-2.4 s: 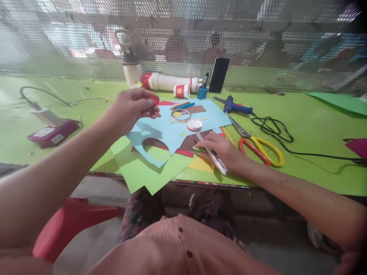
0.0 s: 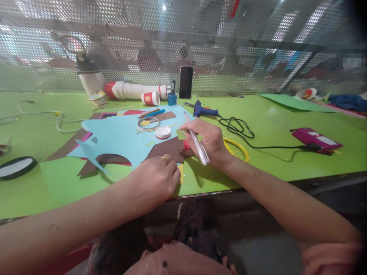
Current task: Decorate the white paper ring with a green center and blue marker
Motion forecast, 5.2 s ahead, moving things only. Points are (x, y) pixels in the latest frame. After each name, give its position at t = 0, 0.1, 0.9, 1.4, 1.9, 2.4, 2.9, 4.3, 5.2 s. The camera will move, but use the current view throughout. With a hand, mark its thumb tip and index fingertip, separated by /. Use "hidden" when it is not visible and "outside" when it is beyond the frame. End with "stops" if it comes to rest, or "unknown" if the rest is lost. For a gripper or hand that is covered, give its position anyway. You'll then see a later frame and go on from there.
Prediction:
white translucent pen: (196, 141) (195, 141) (194, 144) (194, 144) (192, 142) (170, 150) (193, 122) (178, 124) (178, 124)
small green paper piece: (181, 134) (181, 134) (179, 138) (178, 138) (175, 135) (166, 135) (156, 135) (154, 132) (149, 126)
scissors with red and yellow handles: (228, 145) (228, 145) (228, 145) (228, 145) (228, 145) (228, 145) (228, 145) (228, 145) (226, 135)
left hand: (169, 178)/(170, 182) (169, 181)/(169, 183) (171, 165)/(164, 166) (149, 136)/(145, 140) (158, 144)/(153, 151) (160, 132)/(160, 139) (157, 135)/(154, 139) (160, 133)/(153, 140) (152, 126)/(148, 134)
right hand: (188, 132)/(178, 131) (187, 133)/(178, 132) (184, 136)/(175, 135) (181, 141)/(176, 137) (184, 136)/(174, 133) (160, 140)/(154, 140) (184, 121)/(182, 115) (172, 124)/(174, 135) (220, 139)/(221, 138)

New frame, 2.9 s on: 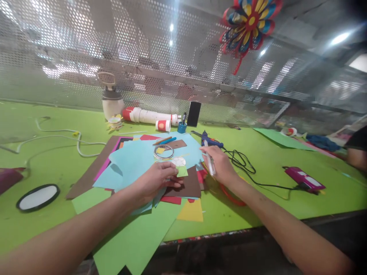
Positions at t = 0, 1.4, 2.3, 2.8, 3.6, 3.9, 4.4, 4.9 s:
white translucent pen: (208, 157) (197, 159) stops
small green paper piece: (182, 171) (181, 169) (176, 163) (168, 150) (165, 146) stops
scissors with red and yellow handles: (227, 187) (227, 187) (235, 170) (202, 157) (195, 176) (196, 179) stops
left hand: (182, 172)/(178, 174) (186, 171)/(177, 175) (178, 163)/(173, 169) (171, 150)/(167, 156) (168, 145)/(165, 151) (169, 145)/(167, 153) stops
right hand: (201, 156)/(199, 150) (194, 161)/(193, 170) (229, 173)/(229, 171) (197, 161)/(196, 157) (192, 179)/(183, 178) (192, 185)/(183, 180) stops

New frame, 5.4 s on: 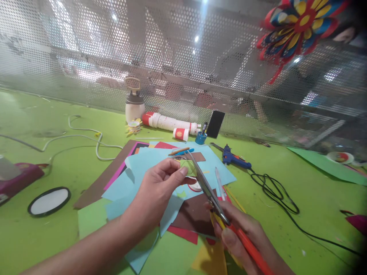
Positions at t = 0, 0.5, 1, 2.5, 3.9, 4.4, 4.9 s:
small green paper piece: (188, 168) (188, 168) (188, 169) (187, 168) (188, 169) (190, 171) (210, 214)
scissors with red and yellow handles: (224, 218) (224, 218) (224, 219) (223, 217) (223, 217) (225, 215) (237, 193)
left hand: (193, 167)/(187, 176) (192, 167)/(187, 176) (192, 167)/(187, 176) (191, 167)/(187, 175) (191, 168)/(187, 177) (194, 171)/(187, 178) (217, 214)/(205, 215)
right hand: (219, 226)/(202, 213) (221, 225)/(203, 213) (221, 225)/(203, 214) (219, 226)/(204, 217) (218, 226)/(204, 218) (220, 221)/(209, 218) (227, 208)/(219, 192)

